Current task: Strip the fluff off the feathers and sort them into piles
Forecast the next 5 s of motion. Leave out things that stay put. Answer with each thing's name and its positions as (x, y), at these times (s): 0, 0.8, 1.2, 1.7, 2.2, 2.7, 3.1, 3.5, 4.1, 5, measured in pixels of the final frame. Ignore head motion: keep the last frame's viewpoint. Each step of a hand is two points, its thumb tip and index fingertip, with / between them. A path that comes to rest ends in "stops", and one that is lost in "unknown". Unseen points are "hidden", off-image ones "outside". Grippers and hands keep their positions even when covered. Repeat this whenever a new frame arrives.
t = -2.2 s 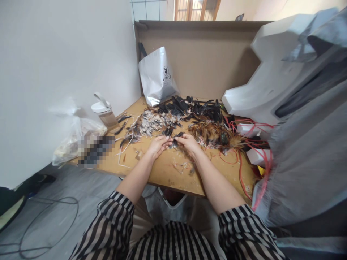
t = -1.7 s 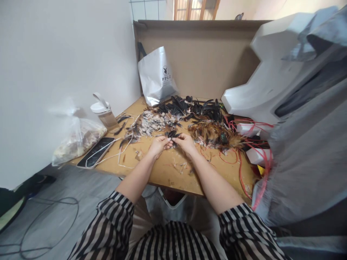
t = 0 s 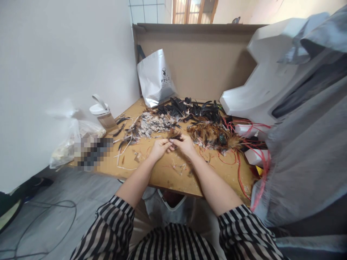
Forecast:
bunch of dark brown feathers: (174, 135) (165, 131) (167, 132) (145, 124) (115, 132) (122, 136) (126, 136) (128, 135) (128, 135) (162, 134)
left hand: (173, 144)/(175, 145) (165, 136)/(167, 137) (167, 137)/(167, 140) (150, 128)/(152, 128) (122, 137)/(122, 136) (128, 142)/(128, 140) (130, 142)/(132, 140) (133, 141)/(133, 140) (132, 141)/(133, 140) (161, 141)/(163, 141)
right hand: (172, 140)/(172, 140) (171, 140)/(169, 139) (170, 144)/(167, 141) (173, 141)/(170, 138) (165, 148)/(165, 148) (147, 151)/(145, 150) (153, 144)/(152, 145) (150, 148)/(150, 149) (162, 141)/(163, 141) (173, 137)/(173, 137)

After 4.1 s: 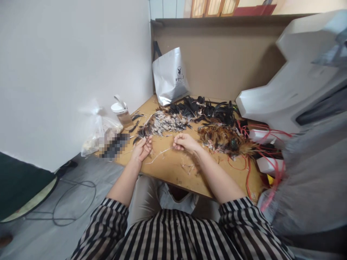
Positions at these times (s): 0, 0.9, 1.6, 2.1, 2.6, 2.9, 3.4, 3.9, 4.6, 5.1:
bunch of dark brown feathers: (143, 133) (174, 135) (178, 138) (182, 141) (175, 137) (178, 138) (185, 146) (177, 137) (182, 149) (177, 137)
left hand: (147, 139)/(147, 138) (173, 142)/(175, 142) (177, 145)/(178, 146) (182, 149)/(180, 152) (175, 142)/(173, 145) (176, 145)/(174, 150) (185, 151)/(182, 156) (177, 140)/(175, 144) (180, 155)/(178, 159) (176, 143)/(175, 148)
right hand: (174, 142)/(175, 141) (185, 139)/(184, 139) (186, 139)/(185, 138) (185, 139)/(184, 137) (183, 145)/(180, 143) (181, 146)/(179, 147) (183, 145)/(183, 144) (180, 145)/(179, 146) (180, 148)/(179, 149) (179, 144)/(178, 147)

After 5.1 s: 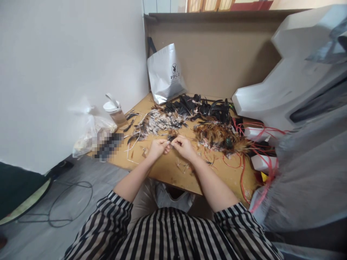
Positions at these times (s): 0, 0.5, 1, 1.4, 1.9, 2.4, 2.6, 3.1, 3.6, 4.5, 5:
bunch of dark brown feathers: (172, 136) (175, 147) (171, 138) (172, 140) (173, 139) (171, 141) (170, 142) (167, 146) stops
left hand: (170, 142)/(170, 147) (171, 154)/(169, 158) (169, 145)/(171, 145) (171, 146)/(171, 149) (173, 151)/(172, 150) (163, 148)/(164, 150) (163, 147)/(166, 148) (166, 152)/(167, 151) (168, 155)/(169, 154) stops
right hand: (173, 144)/(172, 146) (172, 148)/(171, 149) (172, 143)/(172, 144) (170, 145)/(171, 146) (171, 143)/(172, 145) (168, 145)/(170, 147) (168, 146)/(169, 147) (168, 149)/(169, 152) (166, 151)/(170, 155) (168, 152)/(167, 153) (169, 152)/(169, 154)

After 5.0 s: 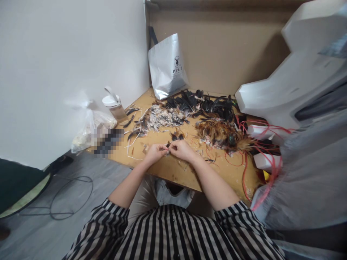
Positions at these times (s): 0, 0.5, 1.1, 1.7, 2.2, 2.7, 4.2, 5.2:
bunch of dark brown feathers: (168, 145) (168, 144) (167, 145) (168, 145) (168, 146) (168, 146) (167, 147) (165, 138)
left hand: (169, 152)/(169, 151) (168, 149)/(167, 149) (167, 152)/(167, 151) (168, 151)/(167, 150) (167, 151)/(167, 149) (168, 153)/(168, 151) (163, 150)/(164, 150) (166, 145)/(163, 142)
right hand: (170, 149)/(170, 151) (171, 149)/(170, 150) (170, 150)/(167, 150) (169, 149)/(169, 151) (170, 153)/(169, 153) (170, 150)/(168, 153) (171, 150)/(169, 151) (170, 143)/(169, 142)

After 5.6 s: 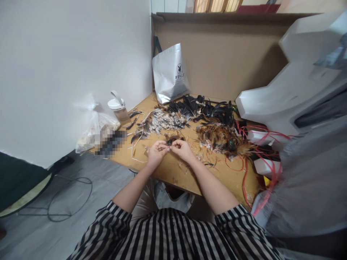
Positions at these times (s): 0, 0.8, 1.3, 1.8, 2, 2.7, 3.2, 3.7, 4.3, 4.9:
bunch of dark brown feathers: (170, 142) (174, 137) (173, 138) (176, 136) (176, 135) (177, 135) (180, 136) (179, 135) (214, 133) (220, 138)
left hand: (170, 149)/(165, 144) (172, 145)/(170, 143) (174, 145)/(171, 144) (175, 142)/(175, 142) (175, 141)/(174, 142) (176, 140)/(175, 141) (177, 142)/(177, 140) (177, 144)/(177, 143) (174, 141)/(174, 139) (175, 142)/(175, 140)
right hand: (171, 147)/(172, 148) (174, 143)/(174, 143) (176, 142)/(177, 144) (177, 140)/(179, 142) (177, 140)/(179, 142) (177, 140)/(179, 141) (179, 139)/(179, 140) (179, 139)/(179, 142) (216, 136)/(219, 142) (221, 144)/(221, 146)

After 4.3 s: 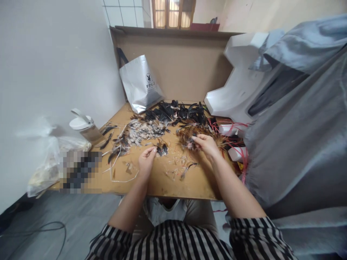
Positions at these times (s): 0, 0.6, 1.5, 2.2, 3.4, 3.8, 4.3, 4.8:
right hand: (193, 137)/(196, 143) (199, 142)/(200, 144) (205, 137)/(205, 137) (189, 142)/(189, 140) (167, 151)/(169, 152) (167, 148)/(168, 150) (167, 145)/(169, 146) (162, 148)/(164, 149)

